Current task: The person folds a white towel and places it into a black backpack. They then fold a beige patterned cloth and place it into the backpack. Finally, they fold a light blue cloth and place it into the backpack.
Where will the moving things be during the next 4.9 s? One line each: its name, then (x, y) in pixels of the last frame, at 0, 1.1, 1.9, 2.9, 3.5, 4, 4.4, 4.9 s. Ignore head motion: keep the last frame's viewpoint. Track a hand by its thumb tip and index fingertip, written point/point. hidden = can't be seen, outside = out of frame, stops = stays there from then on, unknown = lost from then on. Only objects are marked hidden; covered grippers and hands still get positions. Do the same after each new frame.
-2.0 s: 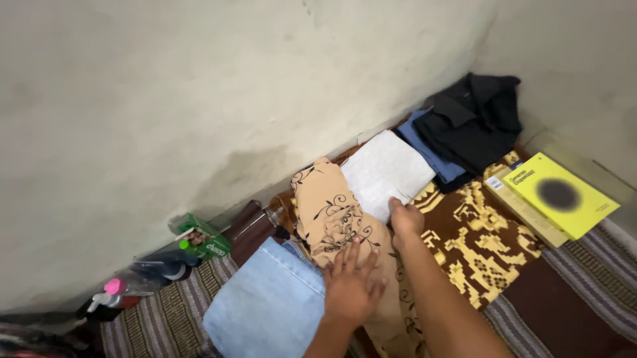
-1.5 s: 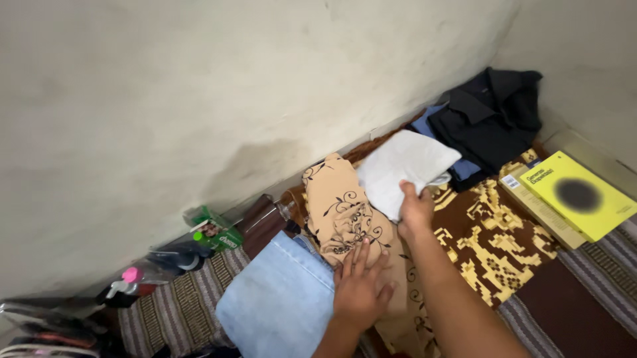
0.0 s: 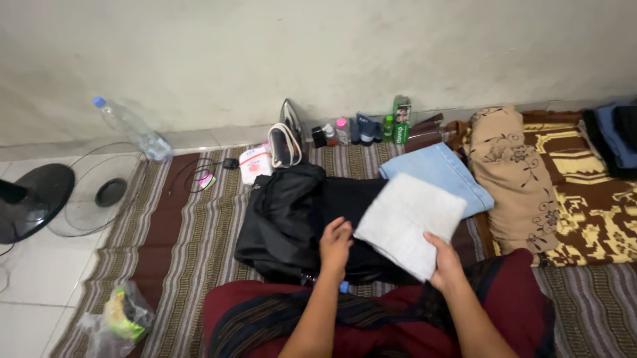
folded white towel: (410, 224) (362, 220) (387, 212) (404, 214) (428, 219) (436, 214) (435, 216) (441, 213)
folded black garment: (350, 214) (350, 214) (350, 214) (350, 214) (360, 228) (347, 222) (354, 234) (344, 226)
left hand: (347, 227)/(343, 219) (315, 235)/(278, 214) (273, 217)/(262, 204) (360, 269)/(342, 236) (350, 237)/(342, 228) (328, 234)/(321, 229) (382, 283)/(376, 246) (326, 239)/(311, 236)
right hand: (427, 236)/(420, 231) (380, 224)/(373, 219) (408, 220)/(397, 216) (424, 223)/(415, 217) (448, 228)/(437, 219) (453, 225)/(440, 215) (447, 224)/(439, 214) (457, 223)/(446, 213)

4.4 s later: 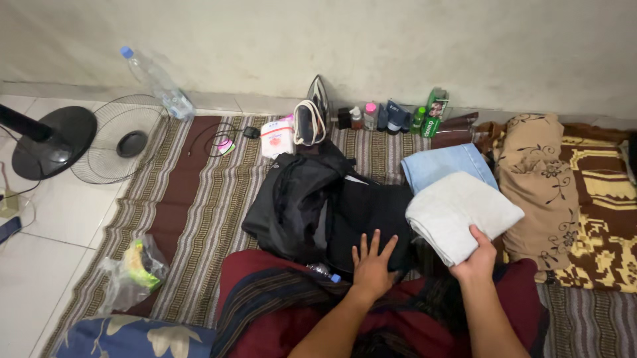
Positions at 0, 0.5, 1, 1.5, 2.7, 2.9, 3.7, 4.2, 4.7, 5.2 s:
folded black garment: (370, 221) (361, 211) (356, 206) (362, 209) (354, 200) (349, 204) (338, 201) (347, 203) (362, 212) (365, 218)
left hand: (395, 274)/(395, 237) (344, 222)/(329, 216) (346, 225)/(331, 214) (353, 232)/(343, 219) (366, 219)/(340, 211) (359, 224)/(338, 212) (342, 224)/(320, 208) (353, 224)/(335, 208) (384, 230)/(362, 205) (368, 239)/(365, 220)
right hand: (473, 226)/(465, 214) (483, 226)/(472, 214) (473, 220)/(480, 210) (398, 236)/(404, 229) (359, 237)/(358, 230) (356, 251)/(354, 247) (399, 233)/(405, 235) (363, 222)/(389, 209) (379, 225)/(374, 222) (380, 231)/(400, 223)

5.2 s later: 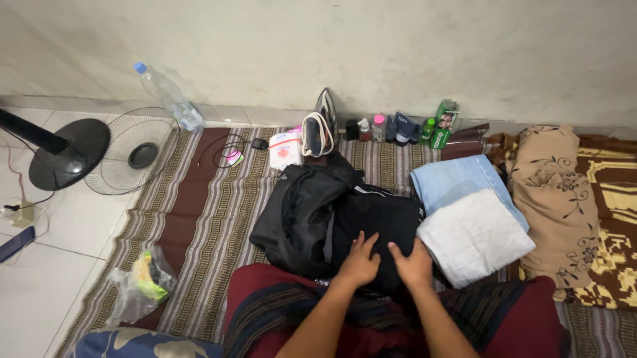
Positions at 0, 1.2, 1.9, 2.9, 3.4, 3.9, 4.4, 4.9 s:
black backpack: (307, 219) (307, 205) (305, 205) (306, 210) stops
left hand: (379, 253)/(375, 233) (292, 212)/(275, 191) (281, 209)/(276, 190) (281, 213)/(272, 206) (302, 212)/(272, 200) (298, 220)/(273, 199) (298, 218)/(275, 198) (297, 213)/(272, 193)
right hand: (391, 244)/(413, 236) (342, 245)/(341, 220) (336, 237)/(326, 231) (331, 252)/(319, 229) (344, 258)/(343, 230) (342, 259)/(344, 222) (348, 244)/(350, 218) (389, 227)/(410, 207)

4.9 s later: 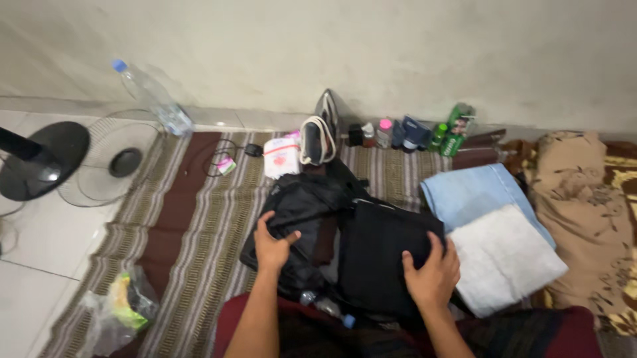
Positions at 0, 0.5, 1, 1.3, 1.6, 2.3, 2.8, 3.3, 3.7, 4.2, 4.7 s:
black backpack: (304, 229) (310, 232) (310, 232) (309, 229) (317, 225) (307, 229) (311, 233) (306, 233) stops
left hand: (299, 234)/(270, 210) (428, 258)/(423, 229) (421, 261)/(431, 220) (420, 257)/(415, 230) (417, 258)/(412, 232) (422, 257)/(416, 228) (436, 266)/(421, 220) (422, 287)/(417, 251) (426, 300)/(421, 256) (421, 296)/(422, 253) (427, 296)/(424, 254)
right hand: (402, 251)/(426, 229) (412, 254)/(415, 236) (422, 246)/(424, 233) (417, 245)/(414, 232) (419, 230)/(426, 227) (417, 231)/(420, 227) (437, 266)/(442, 265) (424, 280)/(430, 279) (424, 290)/(429, 298) (448, 272)/(447, 268) (436, 264)/(443, 242)

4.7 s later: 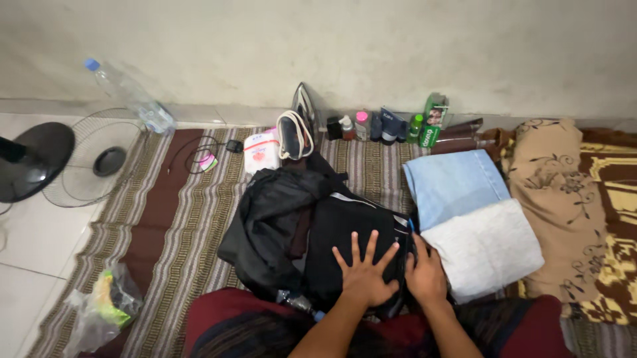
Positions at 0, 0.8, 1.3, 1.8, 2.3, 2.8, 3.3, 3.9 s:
black garment with blue waistband: (413, 229) (425, 242) (452, 265) (443, 239) (358, 277) (377, 245) (380, 243) (411, 312)
left hand: (398, 286)/(396, 245) (398, 288)/(396, 244) (406, 288)/(399, 245) (410, 260)/(406, 245) (336, 229)/(358, 225) (367, 258)/(358, 230) (373, 228)/(375, 198) (372, 197)/(358, 144)
right hand: (409, 254)/(417, 233) (435, 241)/(438, 234) (465, 251)/(464, 244) (491, 222)/(500, 200) (385, 298)/(383, 245) (402, 245)/(397, 238) (394, 249)/(429, 193) (450, 156)/(439, 154)

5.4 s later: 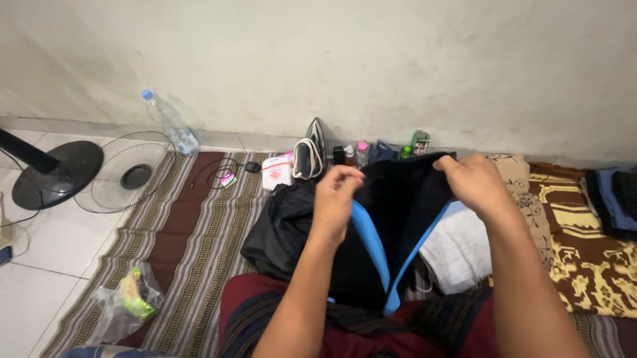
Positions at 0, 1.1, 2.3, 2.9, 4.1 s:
black garment with blue waistband: (400, 219) (380, 235) (366, 267) (365, 256) (357, 247)
left hand: (363, 181)/(364, 176) (377, 193)/(368, 167) (351, 257)/(371, 275) (342, 264)/(332, 251) (328, 245)/(325, 229)
right hand: (436, 163)/(437, 178) (405, 189)/(408, 168) (382, 316)/(378, 298) (373, 244)/(382, 220) (374, 246)/(383, 240)

